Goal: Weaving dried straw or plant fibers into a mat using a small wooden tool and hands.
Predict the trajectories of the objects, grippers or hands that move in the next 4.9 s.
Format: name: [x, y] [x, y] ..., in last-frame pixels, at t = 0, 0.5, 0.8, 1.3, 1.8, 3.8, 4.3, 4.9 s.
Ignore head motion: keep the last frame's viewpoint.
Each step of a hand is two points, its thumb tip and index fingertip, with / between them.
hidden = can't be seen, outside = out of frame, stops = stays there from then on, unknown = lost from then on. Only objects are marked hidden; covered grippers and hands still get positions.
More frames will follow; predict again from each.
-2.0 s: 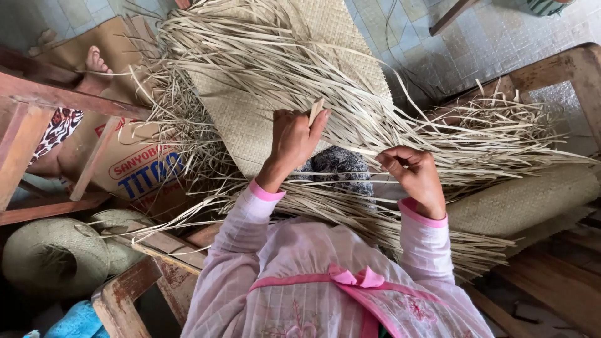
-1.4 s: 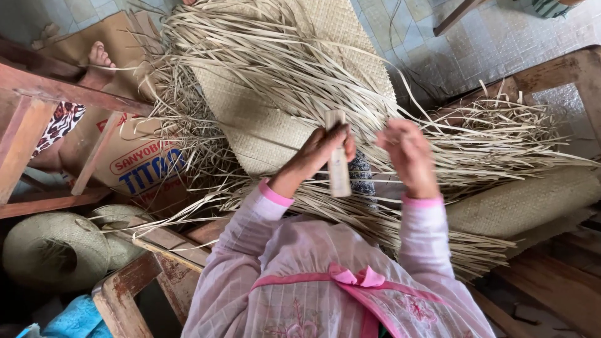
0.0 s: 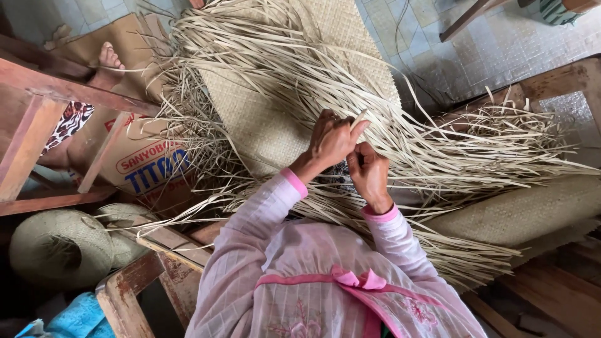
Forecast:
small flat wooden tool: [357, 121] [280, 56] [329, 109] [371, 142] [364, 139] hidden outside [300, 168]
long dried straw strip: [355, 143] [320, 144] [356, 139] [364, 163] [357, 158] [535, 153] [490, 141] [346, 178]
left hand: [365, 127]/[350, 140] [288, 44]/[279, 59] [340, 110]/[337, 126] [379, 151]/[363, 152] [374, 145]/[355, 154] unknown
right hand: [351, 150]/[351, 156] [356, 182]/[356, 189] [377, 156]/[366, 169] [357, 169]/[357, 171] [352, 169]/[352, 175] [568, 187]/[570, 182] [532, 163]/[529, 165] [363, 181]/[362, 176]

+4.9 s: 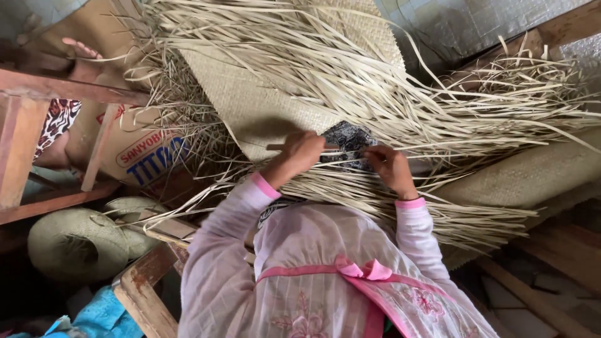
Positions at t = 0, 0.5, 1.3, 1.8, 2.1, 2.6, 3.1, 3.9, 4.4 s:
small flat wooden tool: [299, 146] [329, 169] [270, 223] [169, 205] [2, 187] [220, 134] [241, 177] [163, 162] [109, 151]
long dried straw strip: [347, 153] [391, 164] [312, 222] [285, 223] [252, 224] [375, 276] [310, 239] [307, 228] hidden
left hand: [320, 144]/[317, 151] [328, 168]/[332, 171] [277, 225]/[273, 229] [205, 200]/[220, 194] outside [219, 142]/[217, 115] [242, 178]/[246, 175] unknown
right hand: [366, 154]/[364, 150] [351, 174]/[347, 163] [350, 223]/[338, 225] [354, 248]/[337, 238] [381, 309]/[375, 297] [483, 265]/[447, 274] [301, 180]/[308, 175] [309, 181]/[310, 170] [313, 182]/[322, 180]

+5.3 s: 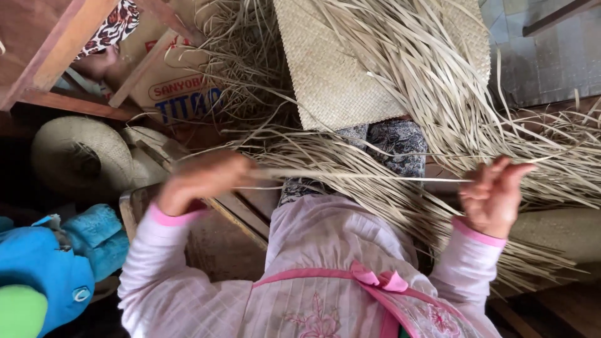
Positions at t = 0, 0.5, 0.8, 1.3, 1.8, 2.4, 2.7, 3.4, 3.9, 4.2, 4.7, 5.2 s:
small flat wooden tool: [239, 175] [204, 126] [179, 91] [130, 23] [242, 67] [390, 101] [372, 78] [341, 36] [321, 41] [317, 30] [382, 79] [265, 31]
long dried straw strip: [362, 177] [275, 138] [278, 108] [338, 126] [338, 84] [390, 117] [380, 112] [362, 104] [404, 113] [396, 107] [379, 112] [386, 117]
right hand: [534, 164]/[508, 158] outside [598, 201]/outside [502, 116]/[492, 123] [408, 108]/[401, 107] [382, 117]/[377, 124] [390, 115]/[384, 119] [379, 129]/[373, 136] [410, 107]/[399, 115] [401, 104]/[391, 113] [382, 119]/[374, 128] [401, 114]/[384, 117]

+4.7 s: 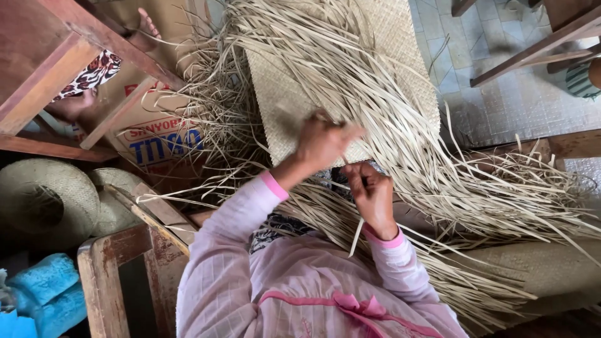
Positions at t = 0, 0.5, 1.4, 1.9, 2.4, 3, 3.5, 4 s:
small flat wooden tool: [346, 132] [241, 86] [327, 111] [334, 139] [356, 150] [355, 147] [304, 88] [370, 161]
long dried straw strip: [346, 161] [353, 165] [333, 157] [348, 162] [353, 170] [351, 168] [333, 158] [368, 172]
left hand: [365, 129]/[359, 135] [251, 85]/[239, 84] [337, 114]/[331, 119] [354, 142]/[346, 142] [367, 153]/[346, 158] [366, 152]/[350, 155] [307, 83]/[311, 83] [380, 161]/[364, 157]
right hand: [348, 168]/[342, 175] [366, 162]/[351, 165] [345, 176]/[342, 191] [352, 160]/[345, 166] [350, 172]/[347, 182] [349, 170]/[347, 181] [357, 190]/[348, 190] [360, 167]/[361, 192]

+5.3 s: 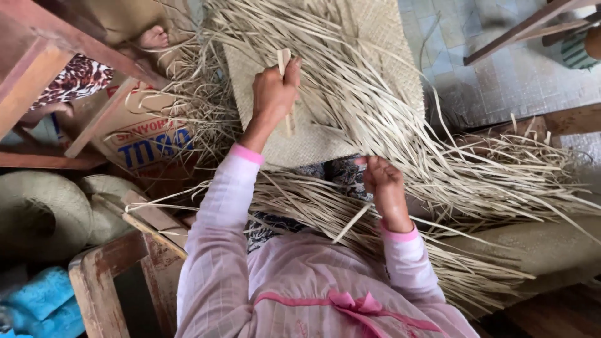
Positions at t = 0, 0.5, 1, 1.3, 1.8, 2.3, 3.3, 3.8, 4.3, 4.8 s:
small flat wooden tool: [286, 89] [342, 176] outside [277, 101] [341, 144] [368, 133] [308, 84] [368, 135] [367, 143] [371, 145]
long dried straw strip: [361, 161] [382, 174] [269, 108] [345, 136] [358, 144] [352, 153] [343, 151] [363, 164] [358, 163] [364, 168]
left hand: [296, 60]/[297, 81] [349, 184]/[346, 177] outside [287, 90]/[295, 92] [356, 141]/[339, 151] [371, 140]/[356, 145] [323, 86]/[306, 96] [378, 145]/[353, 162] [374, 152]/[358, 157] [376, 153]/[360, 159]
right hand: [376, 158]/[356, 165] [439, 169]/[440, 162] [382, 195]/[376, 178] [377, 157]/[370, 153] [363, 152]/[362, 152] [353, 165]/[355, 168] [379, 169]/[371, 183] [360, 171]/[360, 166] [359, 171]/[357, 172] [359, 175]/[358, 175]

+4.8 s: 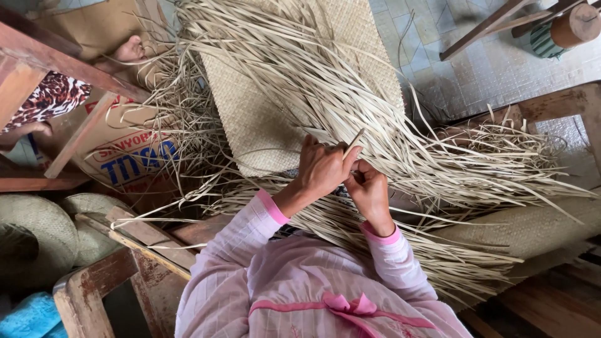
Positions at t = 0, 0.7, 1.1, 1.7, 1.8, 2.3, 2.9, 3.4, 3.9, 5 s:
small flat wooden tool: [353, 144] [262, 72] [338, 132] [308, 111] [275, 93] [348, 142] [229, 75] [360, 163] [322, 126] [319, 119]
long dried straw strip: [348, 167] [321, 151] [334, 159] [325, 161] [323, 158] [340, 166] [301, 144] [355, 169] [341, 171] [329, 164]
left hand: [358, 151]/[344, 159] [273, 73]/[260, 85] [353, 128]/[337, 149] [321, 109]/[308, 128] [287, 94]/[274, 112] [352, 146]/[339, 157] [243, 80]/[228, 101] [362, 160]/[358, 160] [334, 124]/[323, 140] [329, 120]/[316, 137]
right hand: [344, 174]/[344, 175] [375, 200]/[374, 199] [347, 163]/[347, 165] [348, 185]/[347, 187] [362, 190]/[362, 193] [337, 172]/[338, 174] [357, 181]/[359, 173] [357, 166]/[356, 173] [364, 192]/[362, 203] [344, 176]/[336, 185]

